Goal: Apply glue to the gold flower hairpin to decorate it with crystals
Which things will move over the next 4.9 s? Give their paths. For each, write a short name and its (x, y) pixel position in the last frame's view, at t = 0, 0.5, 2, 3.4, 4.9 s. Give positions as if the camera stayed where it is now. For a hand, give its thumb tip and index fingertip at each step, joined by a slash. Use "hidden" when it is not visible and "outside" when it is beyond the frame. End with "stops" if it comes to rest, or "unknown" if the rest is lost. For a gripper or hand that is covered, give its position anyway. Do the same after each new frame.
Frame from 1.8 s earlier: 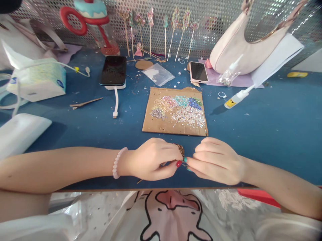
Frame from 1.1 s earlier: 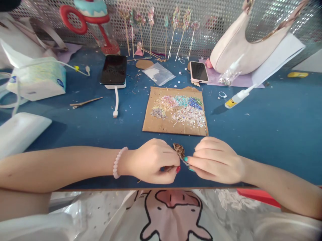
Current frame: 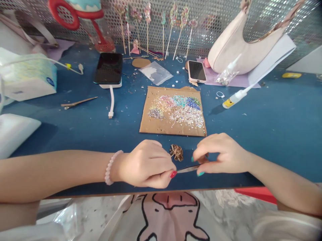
silver tweezers: (189, 169) (191, 188) (207, 138) (202, 154) (203, 157)
left hand: (174, 169)/(172, 176) (179, 178)/(175, 183) (173, 209)/(158, 195) (174, 203)/(157, 195) (176, 199)/(159, 193)
right hand: (197, 174)/(195, 161) outside/(208, 210) (200, 140)/(201, 142) (192, 153)/(192, 156) (193, 155)/(192, 160)

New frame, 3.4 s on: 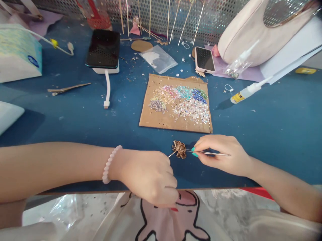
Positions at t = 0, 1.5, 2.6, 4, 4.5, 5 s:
silver tweezers: (208, 153) (209, 155) (209, 156) (217, 122) (217, 116) (219, 122)
left hand: (175, 203)/(157, 194) (178, 200)/(159, 192) (177, 200)/(160, 192) (154, 121)/(162, 101) (155, 123)/(163, 107) (156, 124)/(165, 112)
right hand: (197, 151)/(197, 154) (198, 153)/(196, 158) (197, 154)/(196, 158) (207, 119)/(200, 116) (209, 114)/(204, 110) (209, 118)/(201, 115)

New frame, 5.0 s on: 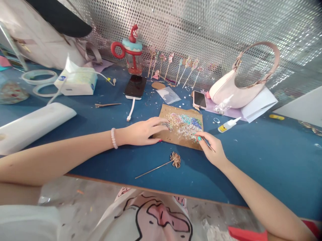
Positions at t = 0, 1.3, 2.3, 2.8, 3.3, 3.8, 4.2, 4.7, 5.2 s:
gold flower hairpin: (175, 159) (175, 159) (175, 159) (175, 159) (175, 159) (175, 159) (175, 159) (175, 159) (164, 163)
silver tweezers: (207, 143) (203, 149) stops
left hand: (160, 138)/(168, 130) (161, 142)/(166, 144) (157, 143)/(164, 147) (161, 146)/(162, 145) (162, 163)/(166, 170) (161, 168)/(161, 172) (161, 162)/(161, 163) (162, 166)/(159, 161) (149, 157)/(146, 160)
right hand: (200, 139)/(195, 136) (196, 144)/(191, 143) (196, 146)/(191, 144) stops

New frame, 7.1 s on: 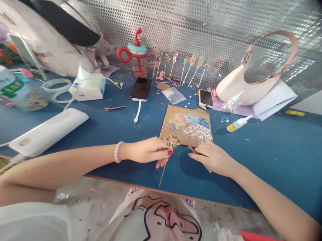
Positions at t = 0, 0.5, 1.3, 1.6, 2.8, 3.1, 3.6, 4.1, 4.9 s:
gold flower hairpin: (172, 143) (172, 150) (175, 157) (177, 155) (177, 165) stops
silver tweezers: (199, 156) (219, 135) stops
white glue bottle with yellow label: (238, 123) (238, 123) (235, 123) (234, 122) (202, 158) (202, 161) (197, 161) (197, 151) (197, 151)
left hand: (172, 153)/(162, 165) (167, 160)/(165, 166) (165, 159)/(165, 168) (167, 159)/(162, 164) (169, 159)/(169, 161) (169, 159)/(170, 163) (171, 159)/(170, 162) (169, 160)/(172, 163) (167, 158)/(172, 163)
right hand: (199, 156)/(190, 155) (226, 133)/(216, 132) unknown

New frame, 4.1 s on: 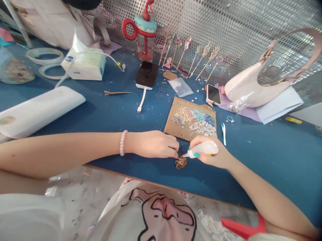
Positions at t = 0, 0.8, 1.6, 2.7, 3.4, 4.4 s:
right hand: (195, 154)/(192, 152) (196, 149)/(191, 152) (196, 150)/(190, 151) (196, 146)/(189, 149) (197, 156)/(190, 153) (195, 148)/(189, 151)

